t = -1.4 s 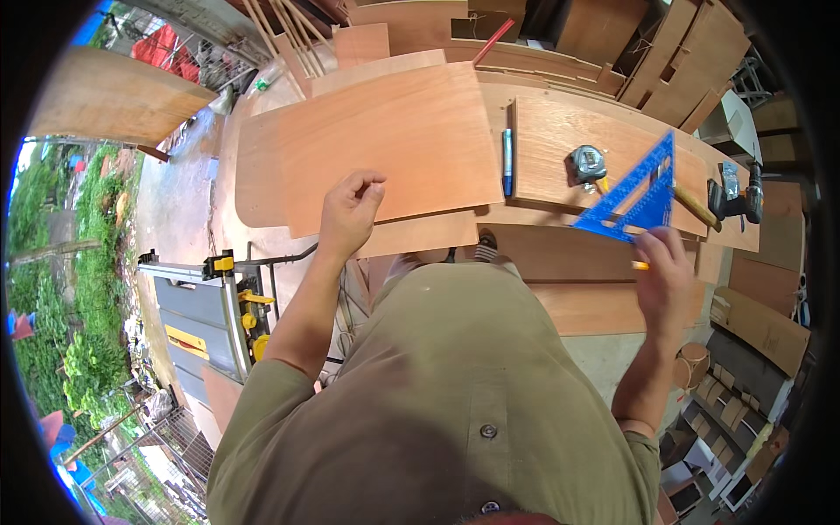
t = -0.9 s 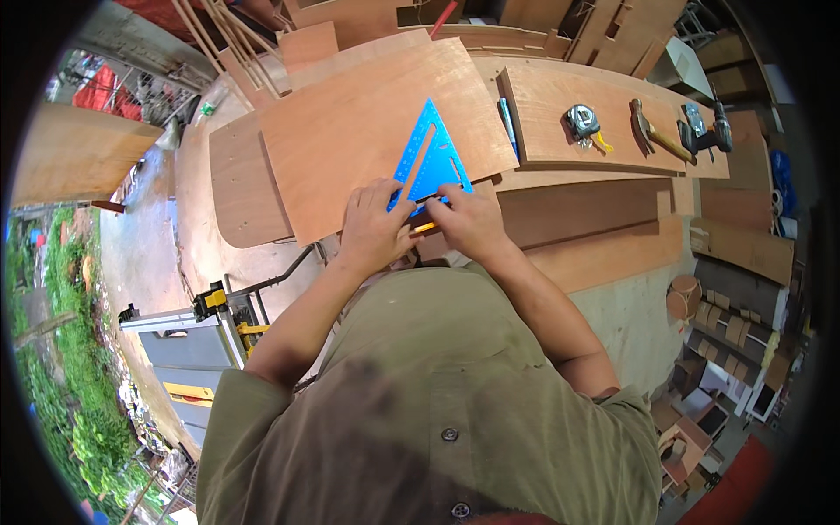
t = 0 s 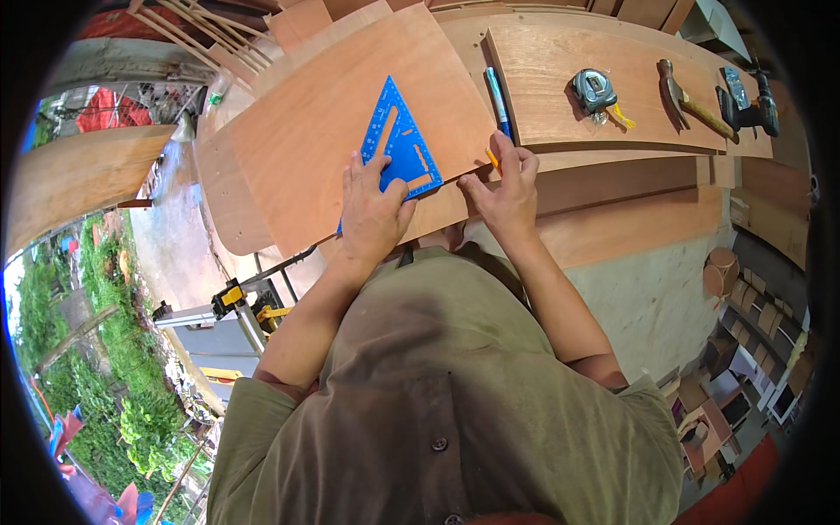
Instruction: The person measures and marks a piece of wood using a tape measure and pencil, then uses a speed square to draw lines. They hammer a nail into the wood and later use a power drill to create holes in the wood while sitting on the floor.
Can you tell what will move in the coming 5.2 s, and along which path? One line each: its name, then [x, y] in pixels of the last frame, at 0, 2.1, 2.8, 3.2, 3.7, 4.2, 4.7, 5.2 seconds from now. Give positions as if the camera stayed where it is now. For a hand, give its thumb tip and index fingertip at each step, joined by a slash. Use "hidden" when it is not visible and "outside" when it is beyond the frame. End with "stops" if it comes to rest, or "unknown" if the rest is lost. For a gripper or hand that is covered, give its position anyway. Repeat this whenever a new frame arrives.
blue speed square: [394, 147] [390, 156] [388, 156] [386, 157] [300, 202] [332, 197] [341, 184] [341, 179]
orange pencil: [493, 159] [520, 197] [450, 182] [494, 236] [489, 238] hidden hidden hidden
right hand: [465, 181]/[499, 137] [522, 175]/[502, 172] [445, 184]/[438, 172] [486, 232]/[479, 226] [444, 228]/[449, 209] [371, 244]/[363, 201] [413, 203]/[389, 186] [414, 198]/[398, 187]

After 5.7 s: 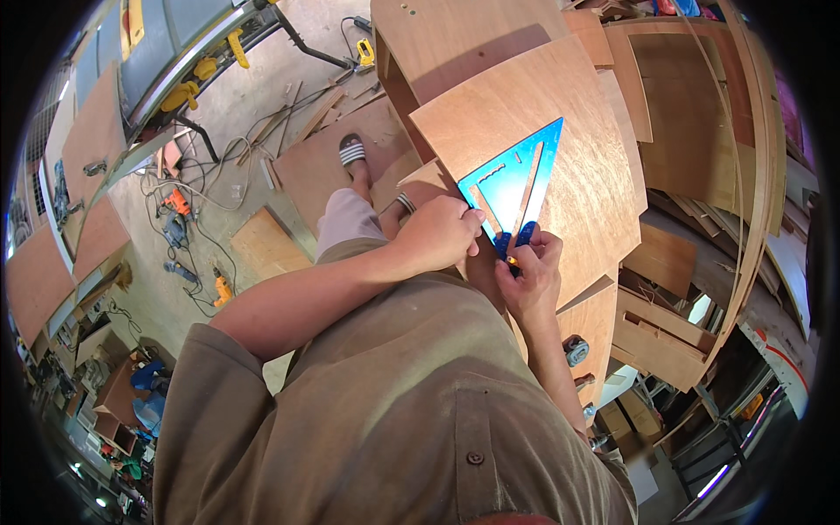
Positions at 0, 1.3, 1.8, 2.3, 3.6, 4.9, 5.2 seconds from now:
blue speed square: [513, 184] [517, 172] [509, 177] [509, 174] [518, 166] [529, 158] [515, 183]
orange pencil: [512, 262] [500, 197] [515, 187] [514, 186] [500, 183] [462, 196] [593, 226]
right hand: [501, 265]/[512, 254] [494, 200]/[497, 189] [507, 192]/[506, 180] [501, 188]/[501, 175] [486, 183]/[488, 171] [459, 194]/[459, 184] [583, 225]/[585, 219]

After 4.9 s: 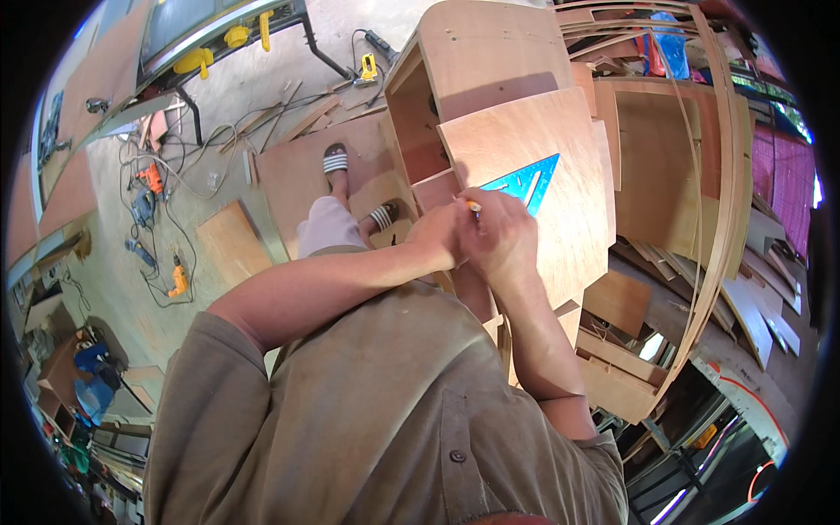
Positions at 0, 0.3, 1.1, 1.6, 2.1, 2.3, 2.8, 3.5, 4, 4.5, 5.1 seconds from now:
blue speed square: [525, 184] [510, 206] [532, 349] [440, 440] [516, 414] [526, 382] [538, 389] stops
orange pencil: [470, 205] [579, 239] [439, 400] [395, 439] [488, 429] [506, 395] [520, 396] [530, 387] stops
left hand: [483, 224]/[469, 238] [478, 218]/[464, 243] [493, 332]/[472, 330] [393, 269]/[377, 264] [409, 263]/[401, 260] [419, 280]/[411, 273] [517, 383]/[530, 359] outside/[710, 513] outside/[705, 480] [410, 368]/[448, 325] [415, 355]/[421, 312]
right hand: [467, 203]/[470, 194] [573, 239]/[575, 234] [471, 357]/[468, 352] [401, 430]/[400, 425] [486, 427]/[493, 422] [504, 399]/[514, 393] [517, 401]/[531, 398] [531, 386]/[537, 388] [534, 395]/[539, 395] [516, 410]/[512, 410] [519, 392]/[513, 396]

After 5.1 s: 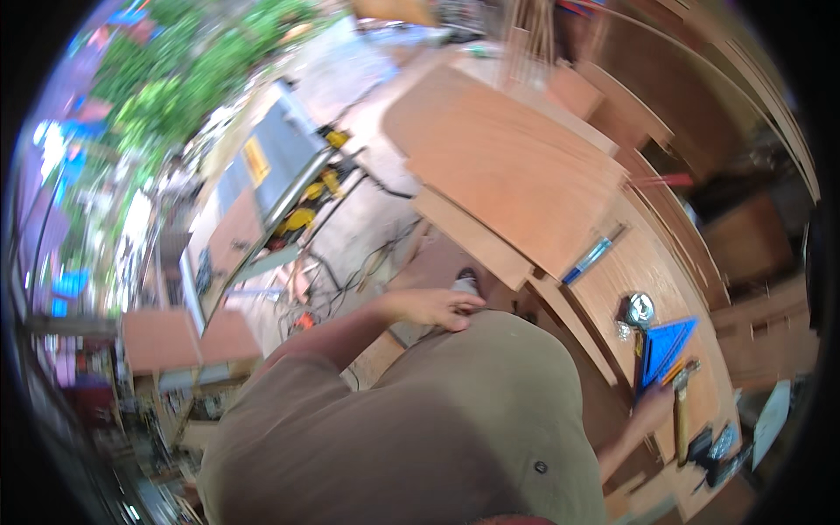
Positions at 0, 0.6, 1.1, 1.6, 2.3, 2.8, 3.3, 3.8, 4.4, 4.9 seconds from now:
orange pencil: [673, 373] [605, 353] [498, 318] [522, 465] [591, 448] [568, 456] [638, 280] [689, 271] [501, 248] [488, 178]
gray and yellow tape measure: [638, 310] [638, 310] [638, 310] [638, 310] [638, 310] [638, 310] [629, 310] [673, 284] [489, 233] [471, 168]
left hand: [466, 329]/[479, 304] [406, 283]/[408, 281] [357, 250]/[353, 254] [416, 227]/[409, 229] [458, 330]/[447, 322] [433, 368]/[426, 365] [404, 426]/[400, 427] [430, 373]/[431, 373] [467, 231]/[470, 231] [427, 200]/[425, 207]
right hand: [661, 380]/[660, 390] [704, 337]/[694, 323] [506, 293]/[498, 301] [534, 459]/[526, 449] [590, 441]/[581, 438] [562, 452]/[560, 457] [630, 294]/[655, 281] [669, 270]/[686, 257] [486, 248]/[495, 217] [486, 181]/[478, 161]

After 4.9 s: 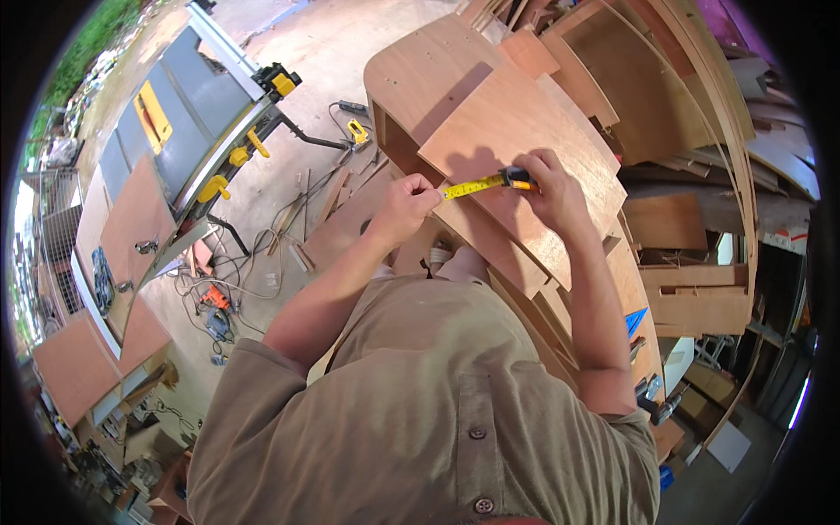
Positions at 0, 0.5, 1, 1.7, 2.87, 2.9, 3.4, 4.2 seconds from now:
orange pencil: [522, 185] [512, 150] [512, 148] [509, 150] [524, 160] [523, 160] [520, 151] [584, 157]
gray and yellow tape measure: [517, 177] [509, 139] [510, 133] [507, 136] [513, 144] [514, 145] [510, 140] [513, 135]
left hand: [443, 196]/[436, 203] [453, 188]/[442, 189] [463, 162]/[454, 148] [471, 154]/[466, 150] [477, 151]/[472, 146] [477, 150]/[472, 145] [477, 140]/[472, 132] [478, 142]/[472, 137]
right hand: [518, 187]/[516, 164] [515, 144]/[504, 131] [514, 136]/[501, 125] [516, 137]/[495, 122] [520, 149]/[506, 129] [522, 148]/[506, 129] [517, 142]/[500, 122] [583, 143]/[556, 120]

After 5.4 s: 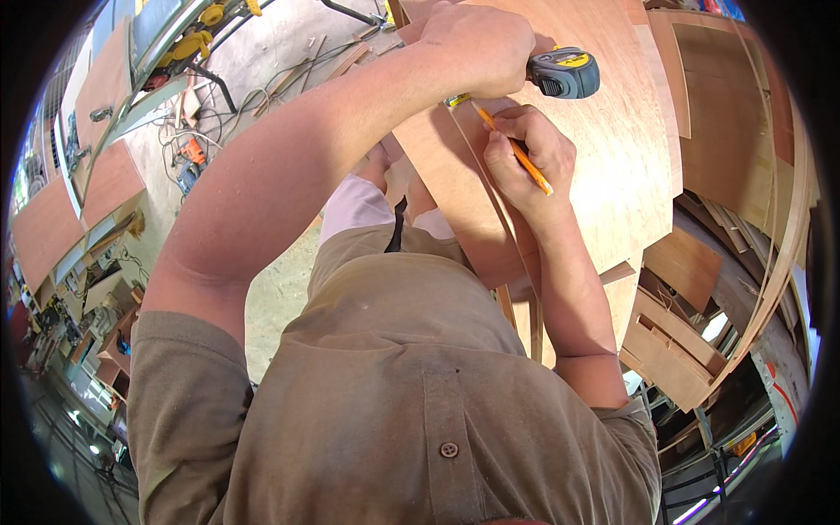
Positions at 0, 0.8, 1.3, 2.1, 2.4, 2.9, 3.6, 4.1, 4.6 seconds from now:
orange pencil: [513, 148] [512, 149] [511, 148] [508, 146] [613, 176] [581, 96] [607, 239] [605, 227] [606, 224]
gray and yellow tape measure: [564, 74] [564, 74] [563, 73] [562, 72] [560, 69] [558, 70] [591, 209] [587, 202] [588, 201]
left hand: [502, 58]/[499, 54] [500, 59]/[492, 54] [499, 59]/[491, 54] [497, 57]/[489, 53] [503, 74]/[511, 63] [501, 79]/[524, 69] [546, 204]/[543, 192] stops
right hand: [495, 131]/[502, 128] [495, 131]/[499, 129] [495, 131]/[499, 129] [493, 130]/[498, 126] [618, 151]/[604, 144] [536, 93]/[578, 53] [575, 235]/[611, 204] [572, 225]/[609, 194] [575, 224]/[610, 190]

